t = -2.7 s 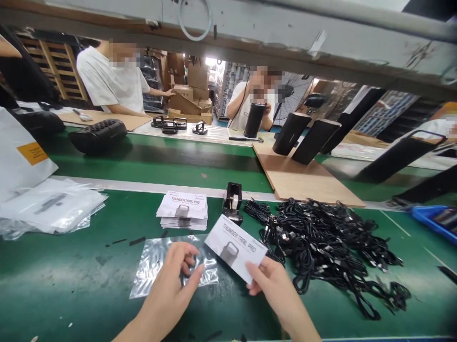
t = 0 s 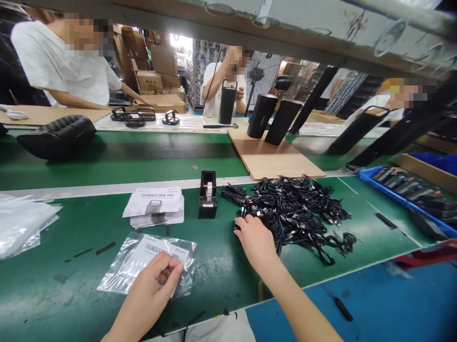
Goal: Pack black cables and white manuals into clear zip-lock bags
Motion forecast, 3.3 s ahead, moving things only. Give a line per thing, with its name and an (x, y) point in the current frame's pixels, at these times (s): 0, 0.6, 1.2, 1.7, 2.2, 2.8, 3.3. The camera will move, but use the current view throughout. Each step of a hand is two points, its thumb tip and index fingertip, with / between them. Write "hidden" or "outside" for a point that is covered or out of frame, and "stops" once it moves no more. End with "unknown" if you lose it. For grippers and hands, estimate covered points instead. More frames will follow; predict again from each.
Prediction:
white manual: (156, 260) (137, 264) outside (165, 275) (176, 271) (181, 257) (175, 251)
clear zip-lock bag: (149, 265) (144, 271) hidden (146, 278) (166, 273) (174, 261) (165, 258)
coiled black cable: (241, 231) (189, 258) (63, 340) (141, 284) (154, 284) (163, 274) (160, 272)
left hand: (183, 266)/(179, 279) (181, 253)/(179, 263) (96, 268)/(144, 219) (146, 249)/(159, 258) (154, 247)/(163, 249) (168, 245)/(171, 248) (164, 241)/(167, 241)
right hand: (241, 230)/(237, 224) (187, 251)/(179, 258) (91, 299)/(110, 284) (186, 255)/(184, 232) (194, 242)/(181, 248) (215, 203)/(214, 203) (203, 214)/(204, 223)

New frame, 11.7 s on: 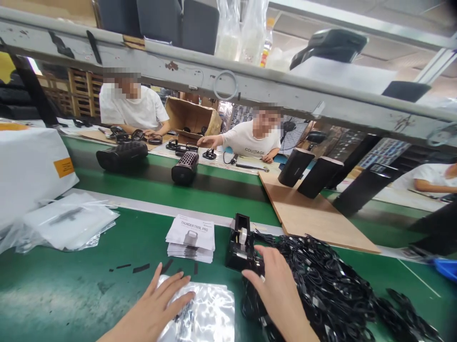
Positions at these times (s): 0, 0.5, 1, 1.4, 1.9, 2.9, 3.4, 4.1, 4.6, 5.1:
stack of clear bags: (196, 312) (186, 313) (183, 315) (176, 321) (178, 313) (180, 319) stops
white manual: (191, 234) (191, 234) (191, 234) (191, 234) (191, 234) (193, 237) (180, 261) (270, 328) (255, 333) outside
left hand: outside/(198, 296) (178, 319)/(202, 258) (189, 257)/(214, 222) (196, 266)/(216, 225) outside/(199, 320) (202, 317)/(204, 323) (162, 268)/(177, 271) (215, 315)/(208, 327) (208, 315)/(206, 336) (214, 332)/outside
right hand: (245, 270)/(247, 255) (200, 321)/(196, 305) (207, 324)/(200, 298) outside/(191, 314) outside/(210, 325) (206, 265)/(201, 246) (196, 271)/(190, 275) outside/(274, 334) outside/(259, 341) outside

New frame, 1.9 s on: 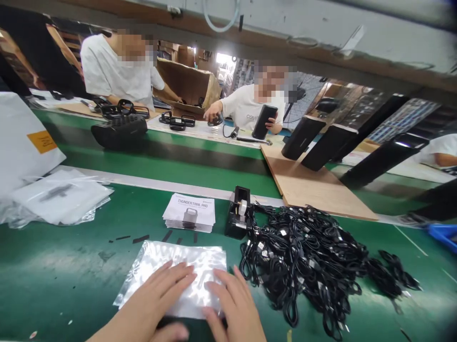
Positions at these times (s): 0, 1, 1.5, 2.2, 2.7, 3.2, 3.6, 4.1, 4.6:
white manual: (190, 210) (188, 210) (175, 233) (266, 290) (251, 294) (232, 311) (179, 287) (177, 274) (177, 277)
clear zip-lock bag: hidden hidden hidden (176, 278) (179, 277) (177, 281) (170, 292) (171, 284) (173, 283)
coiled black cable: hidden hidden hidden hidden hidden hidden hidden (257, 255) (214, 285)
left hand: (183, 318)/(197, 283) (200, 281)/(202, 285) (155, 241)/(174, 242) (213, 278)/(206, 288) (206, 279)/(205, 295) (211, 293)/(211, 302) (216, 305)/(213, 325) (212, 283)/(208, 297) (208, 279)/(206, 286)
right hand: (207, 308)/(208, 287) (203, 236)/(198, 218) (192, 242)/(187, 246) (280, 302)/(269, 292) (264, 305)/(254, 298) (244, 319)/(233, 331) (211, 300)/(208, 309) (262, 254)/(257, 249) (214, 291)/(206, 276)

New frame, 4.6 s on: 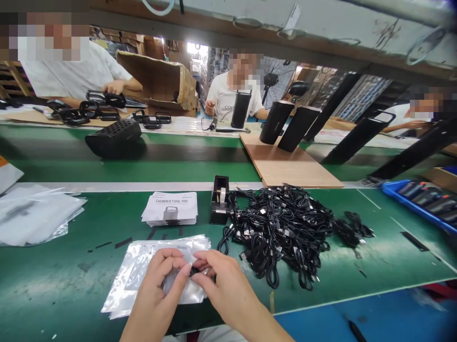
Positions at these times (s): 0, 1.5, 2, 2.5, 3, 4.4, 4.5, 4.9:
white manual: (156, 269) (173, 278) (179, 279) (159, 277) (167, 269) hidden hidden hidden
clear zip-lock bag: (154, 276) (177, 272) (184, 269) (165, 274) (171, 266) hidden hidden hidden
coiled black cable: (196, 269) (178, 272) (188, 275) (165, 277) (172, 264) hidden hidden hidden
white manual: (171, 206) (171, 206) (171, 206) (171, 206) (171, 206) (167, 207) (137, 252) (236, 271)
left hand: (188, 265)/(188, 271) (167, 247)/(174, 246) (175, 245)/(178, 248) (161, 247)/(162, 255) (161, 239)/(165, 239) unknown
right hand: (196, 275)/(187, 262) (202, 240)/(195, 235) (217, 231)/(204, 226) (219, 202)/(219, 210) (215, 229)/(214, 238) (170, 215)/(167, 221) (159, 244)/(151, 247) (247, 267)/(239, 259)

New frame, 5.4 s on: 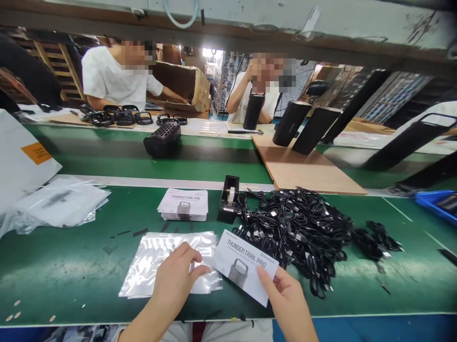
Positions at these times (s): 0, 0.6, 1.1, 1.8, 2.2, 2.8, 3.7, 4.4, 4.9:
white manual: (244, 266) (236, 266) (225, 281) (169, 259) (168, 260) (170, 264) (185, 268) (189, 267) (190, 262)
clear zip-lock bag: (170, 263) (169, 266) (168, 265) (165, 266) (165, 266) (166, 266) (185, 264) (192, 264) (193, 260)
coiled black cable: hidden hidden (235, 241) (236, 243) (222, 261) (175, 259) (181, 269) (191, 267) (194, 263)
left hand: (203, 263)/(201, 266) (200, 261)/(202, 269) (200, 270)/(203, 274) (199, 266)/(200, 277) (199, 263)/(201, 273) (182, 248)/(186, 253) (176, 232)/(183, 236) (174, 237)/(180, 238) (186, 238)/(185, 248)
right hand: (259, 266)/(252, 257) (250, 264)/(245, 256) (237, 276)/(229, 278) (241, 238)/(232, 236) (231, 264)/(229, 263) (188, 259)/(183, 242) (206, 242)/(205, 250) (219, 240)/(204, 242) (232, 205)/(231, 206)

